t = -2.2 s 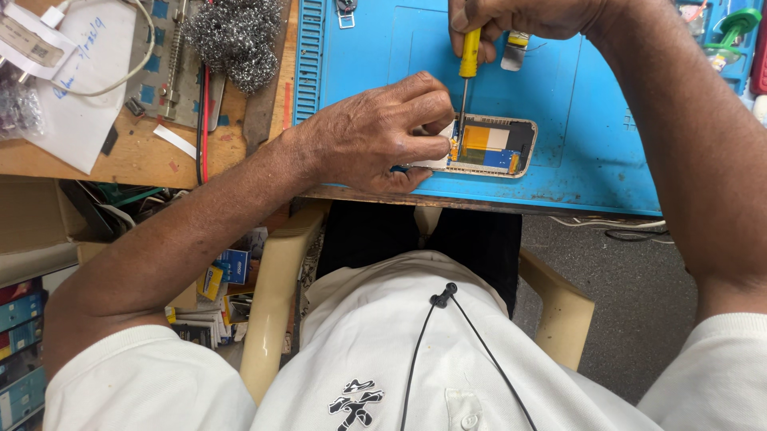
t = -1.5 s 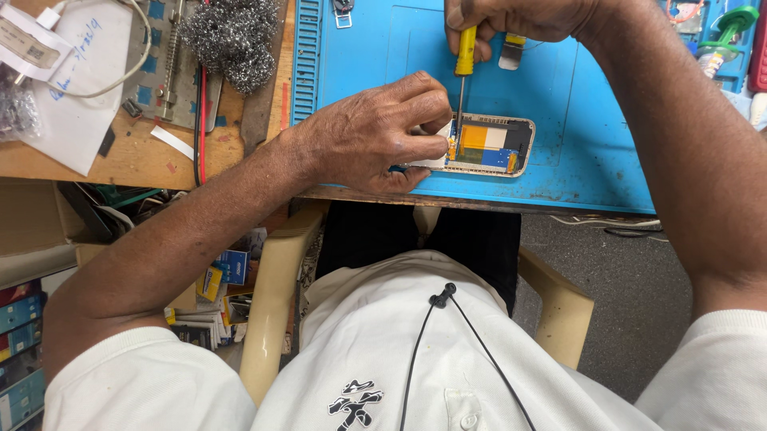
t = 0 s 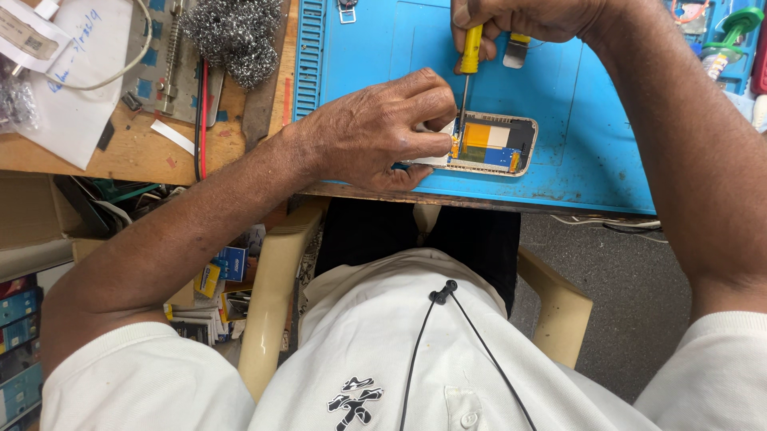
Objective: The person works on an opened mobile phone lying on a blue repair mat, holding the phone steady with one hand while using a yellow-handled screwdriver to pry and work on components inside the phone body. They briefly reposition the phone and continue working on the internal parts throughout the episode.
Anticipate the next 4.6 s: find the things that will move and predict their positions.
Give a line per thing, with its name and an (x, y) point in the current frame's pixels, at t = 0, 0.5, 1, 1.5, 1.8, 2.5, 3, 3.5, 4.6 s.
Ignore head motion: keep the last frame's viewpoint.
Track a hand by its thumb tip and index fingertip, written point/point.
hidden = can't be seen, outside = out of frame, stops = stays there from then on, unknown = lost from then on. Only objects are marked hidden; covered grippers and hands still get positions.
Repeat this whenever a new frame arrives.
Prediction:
yellow-handled screwdriver: (470, 63) (471, 64) (496, 34) (592, 216) (525, 220) (507, 207) stops
opened mobile phone: (473, 144) (473, 143) (469, 141) (470, 144) (476, 130) stops
left hand: (425, 168)/(426, 153) (424, 167)/(427, 151) (423, 165)/(422, 151) (451, 142)/(450, 132) (455, 132)/(447, 125) stops
right hand: (462, 29)/(454, 45) (461, 32)/(454, 48) outside/(488, 1) (601, 216)/(612, 208) (524, 223)/(529, 211) (503, 209)/(510, 199) stops

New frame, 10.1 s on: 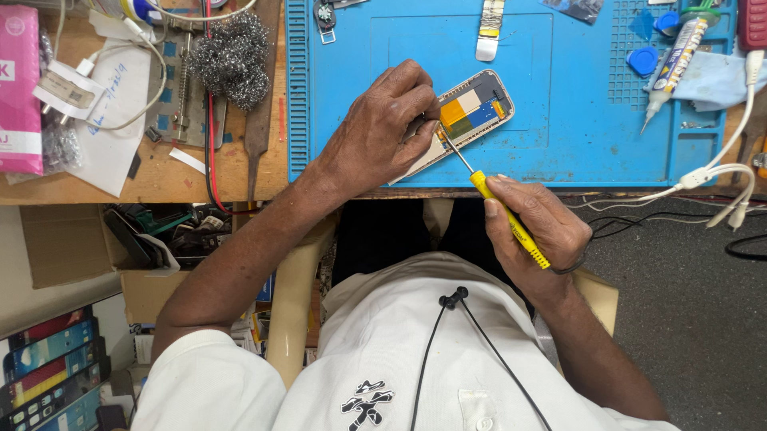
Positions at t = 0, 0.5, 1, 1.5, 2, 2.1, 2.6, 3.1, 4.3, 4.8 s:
yellow-handled screwdriver: (491, 195) (487, 197) (486, 196) (500, 188) (510, 180) (510, 180) (511, 180) (501, 187) (494, 194) (493, 194)
right hand: (492, 197)/(492, 180) (485, 199)/(487, 185) (482, 204)/(484, 187) (498, 190)/(500, 171) (512, 181)/(508, 162) (512, 181)/(508, 163) (513, 181)/(507, 163) (499, 188)/(498, 172) (495, 197)/(497, 181) (494, 197)/(496, 181)

